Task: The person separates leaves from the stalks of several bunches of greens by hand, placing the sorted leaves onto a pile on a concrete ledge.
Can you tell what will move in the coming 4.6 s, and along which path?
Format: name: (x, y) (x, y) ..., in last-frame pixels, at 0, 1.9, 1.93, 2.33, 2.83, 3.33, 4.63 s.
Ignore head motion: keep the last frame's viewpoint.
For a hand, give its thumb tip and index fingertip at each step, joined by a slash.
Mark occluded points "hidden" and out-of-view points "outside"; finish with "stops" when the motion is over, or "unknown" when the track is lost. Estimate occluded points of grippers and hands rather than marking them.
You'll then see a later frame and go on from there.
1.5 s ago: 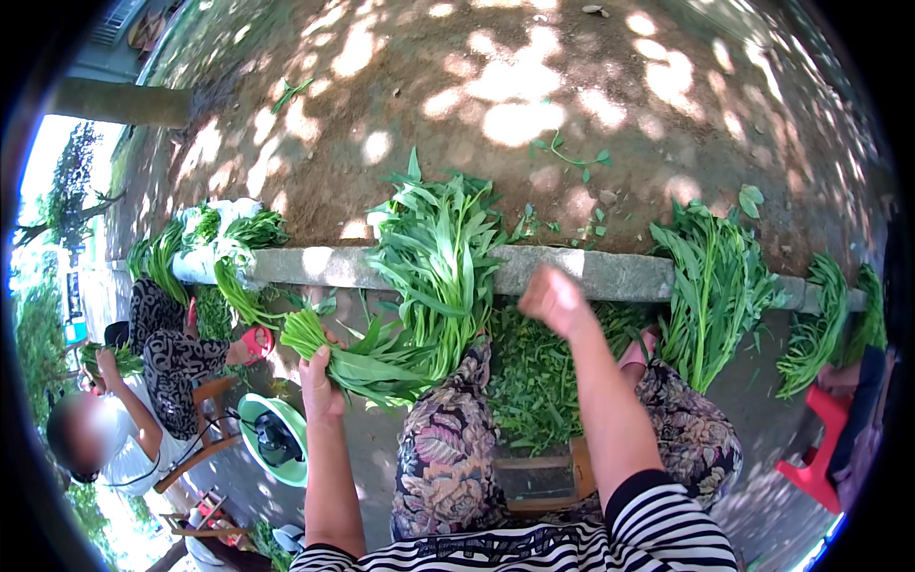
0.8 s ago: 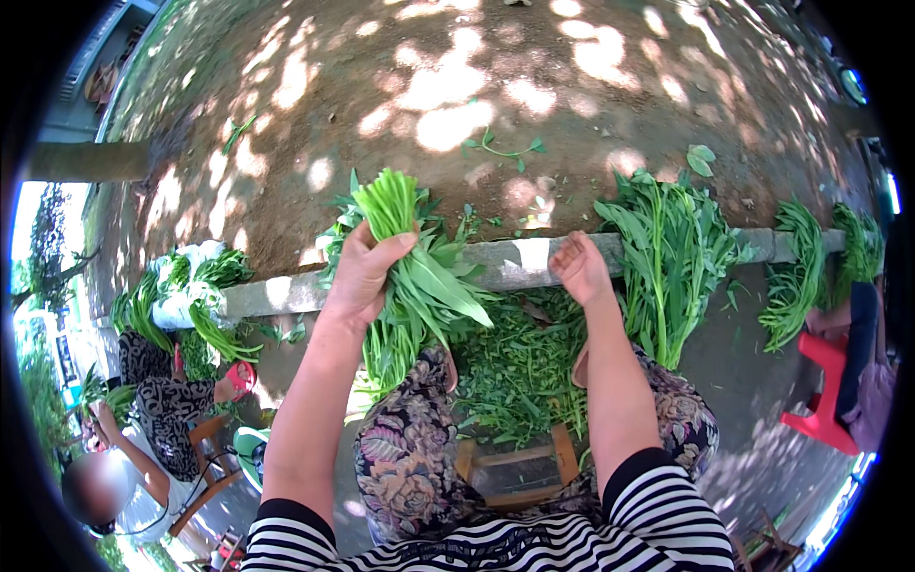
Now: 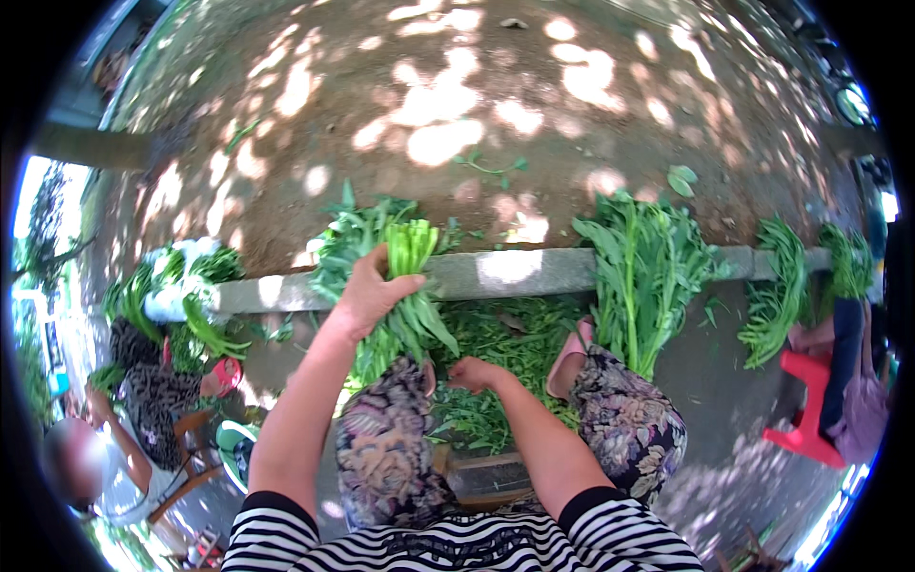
short trimmed bunch of greens: (412, 283) (461, 271) (460, 271) (469, 276) (470, 277) (465, 285) (465, 285)
left hand: (420, 281)/(414, 256) (468, 273)/(438, 256) (469, 271)/(438, 256) (477, 260)/(437, 253) (448, 265)/(443, 262) (436, 264)/(419, 252) (431, 313)/(434, 299)
right hand: (449, 378)/(451, 378) (614, 338)/(611, 309) (613, 338)/(610, 310) (615, 337)/(612, 309) (665, 320)/(668, 291) (621, 369)/(641, 355) (609, 369)/(638, 354)

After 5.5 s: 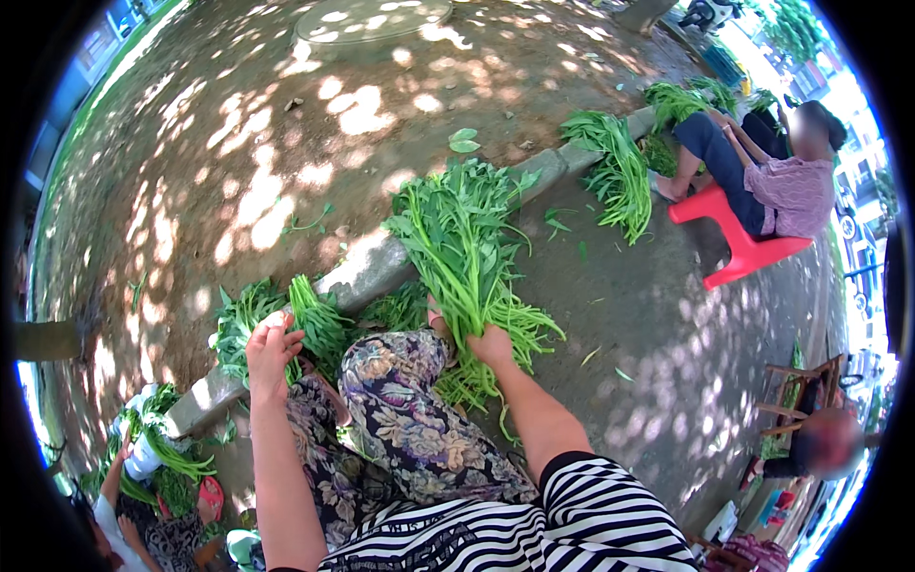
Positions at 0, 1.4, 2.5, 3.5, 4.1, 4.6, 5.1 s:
long-stemmed bunch of leafy greens: (466, 286) (501, 237) (312, 231) (259, 461) (337, 466) (321, 460) (298, 475)
left hand: (279, 319)/(285, 315) (274, 319)/(280, 311) (236, 271)/(299, 246) (282, 529)/(273, 483) (355, 524)/(322, 486) (330, 499)/(310, 482) (316, 529)/(296, 515)
right hand: (468, 338)/(482, 331) (509, 277)/(503, 265) (293, 283)/(285, 268) (300, 535)/(280, 515) (336, 484)/(313, 458) (318, 514)/(297, 477) (386, 431)/(383, 432)

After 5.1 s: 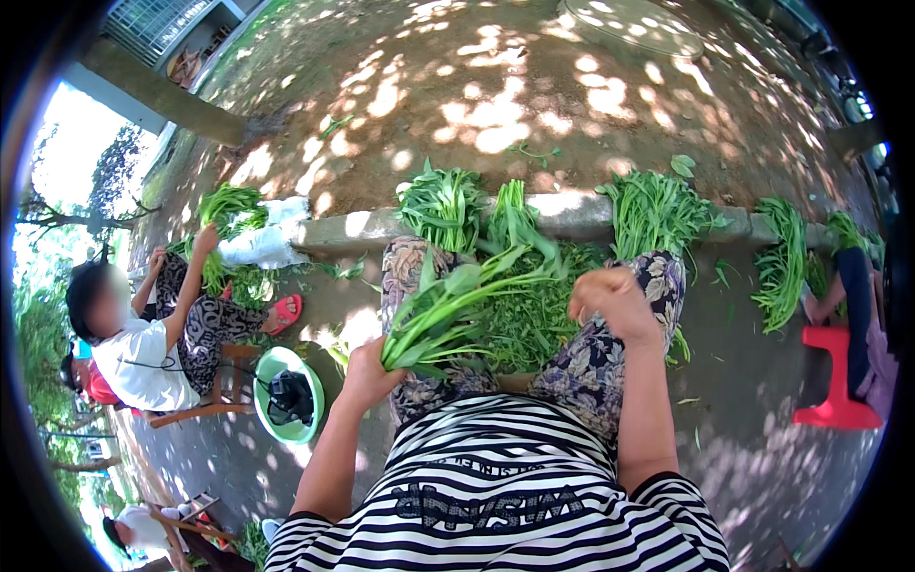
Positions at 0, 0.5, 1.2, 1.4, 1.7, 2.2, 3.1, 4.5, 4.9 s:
right hand: (574, 298)/(568, 300) (550, 224)/(545, 219) (515, 263)/(516, 257) (510, 264)/(511, 255) (523, 286)/(521, 281) (521, 278)/(512, 280) (517, 273)/(514, 284) (508, 282)/(500, 278) (505, 283)/(500, 275)

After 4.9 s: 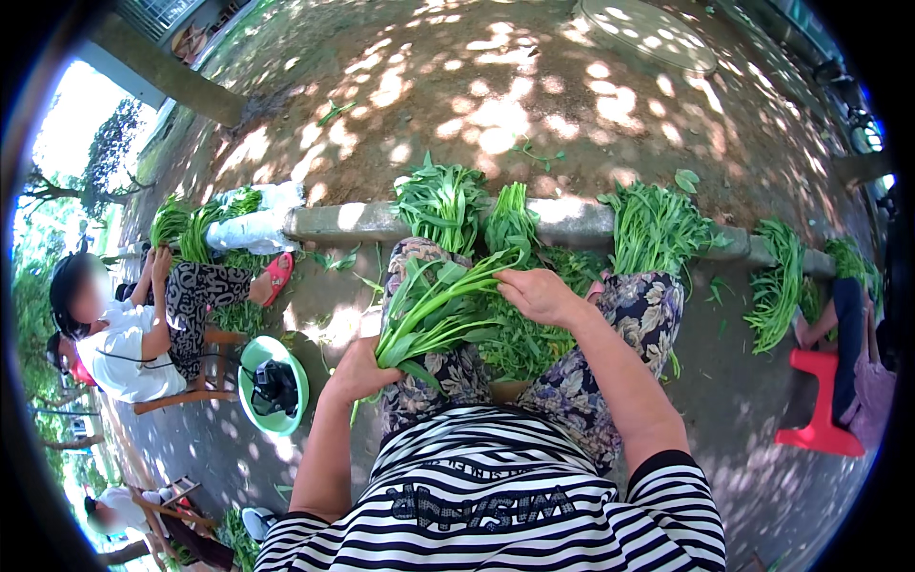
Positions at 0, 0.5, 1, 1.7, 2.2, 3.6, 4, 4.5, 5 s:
long-stemmed bunch of leafy greens: (429, 310) (430, 311) (432, 309) (416, 336) (415, 363) (418, 340) stops
left hand: (401, 373)/(396, 355) (402, 374)/(393, 359) (399, 375)/(388, 359) (361, 363)/(358, 346) (355, 360)/(349, 360) (374, 378)/(362, 370) stops
right hand: (502, 289)/(497, 281) (509, 299)/(508, 311) (533, 289)/(523, 279) (553, 272)/(546, 261) (555, 261)/(552, 254) (490, 354)/(496, 348) (495, 298)/(504, 285) (501, 335)/(502, 318) (484, 312)/(504, 279)

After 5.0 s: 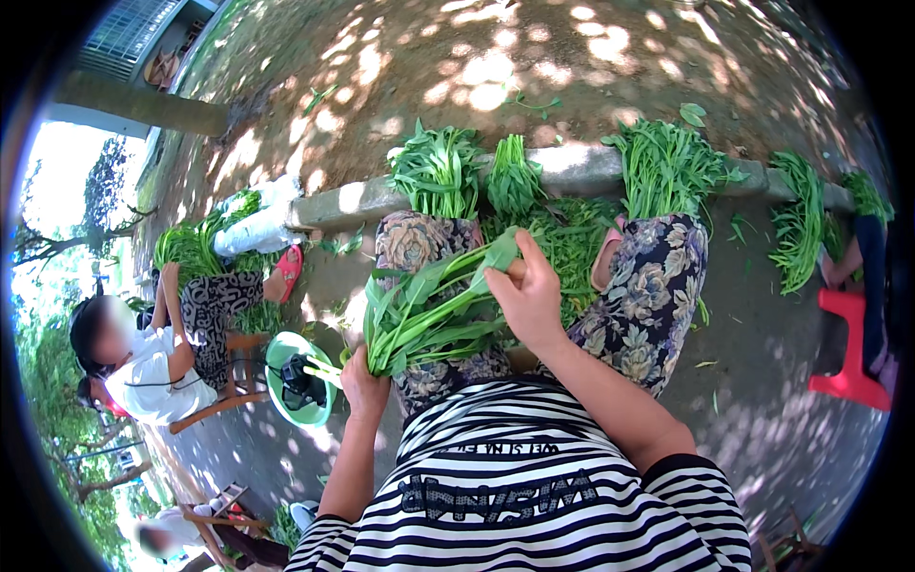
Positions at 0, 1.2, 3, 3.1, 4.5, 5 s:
long-stemmed bunch of leafy greens: (422, 315) (420, 325) (421, 322) (421, 322) (404, 298) (409, 286)
left hand: (384, 360)/(373, 353) (380, 367)/(370, 348) (379, 362)/(367, 350) (379, 362)/(368, 351) (386, 366)/(379, 351) (376, 350)/(391, 354)
right hand: (486, 276)/(505, 237) (502, 271)/(494, 263) (486, 281)/(498, 277) (487, 283)/(497, 278) (611, 151)/(597, 151) (594, 159)/(582, 162)

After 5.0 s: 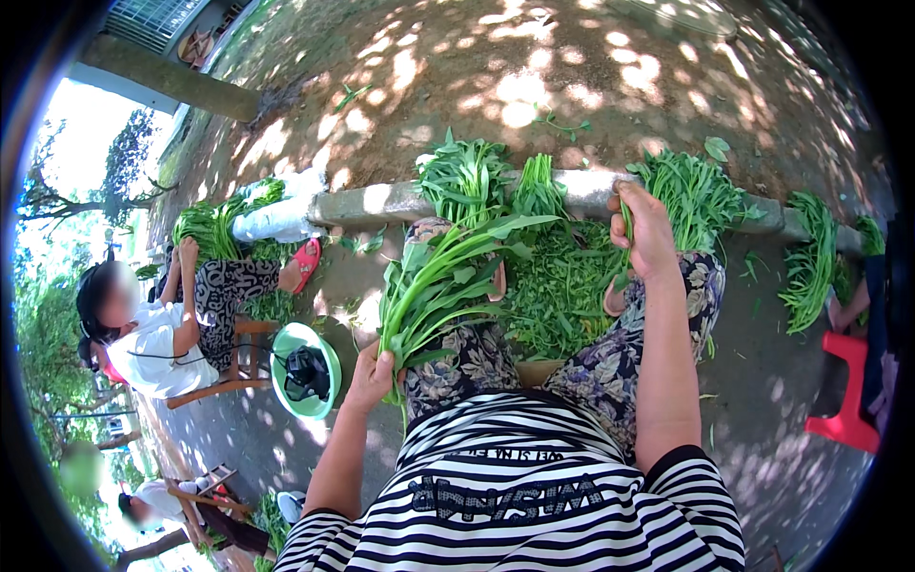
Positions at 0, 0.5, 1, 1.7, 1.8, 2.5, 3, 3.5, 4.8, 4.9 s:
long-stemmed bunch of leafy greens: (429, 292) (426, 279) (437, 276) (442, 295) (442, 295) (445, 302) (448, 306) (447, 306) (393, 254) (392, 255)
small leafy sprigs: (626, 235) (612, 223) (616, 193) (609, 230) (613, 234) hidden hidden hidden (616, 215) (625, 216)
left hand: (391, 350)/(404, 356) (373, 338)/(393, 355) (385, 332)/(401, 353) (398, 334)/(403, 342) (399, 333)/(404, 338) (407, 333)/(401, 339) (413, 332)/(401, 338) (414, 332)/(402, 334) (341, 303)/(369, 330) (340, 300)/(370, 327)
right hand: (621, 187)/(609, 189) (599, 201)/(590, 203) (589, 189)/(585, 192) (521, 251)/(526, 245) (521, 255)/(527, 246) (533, 282)/(540, 276) (541, 290)/(542, 290) (545, 282)/(554, 280) (653, 166)/(647, 168) (657, 163)/(652, 166)

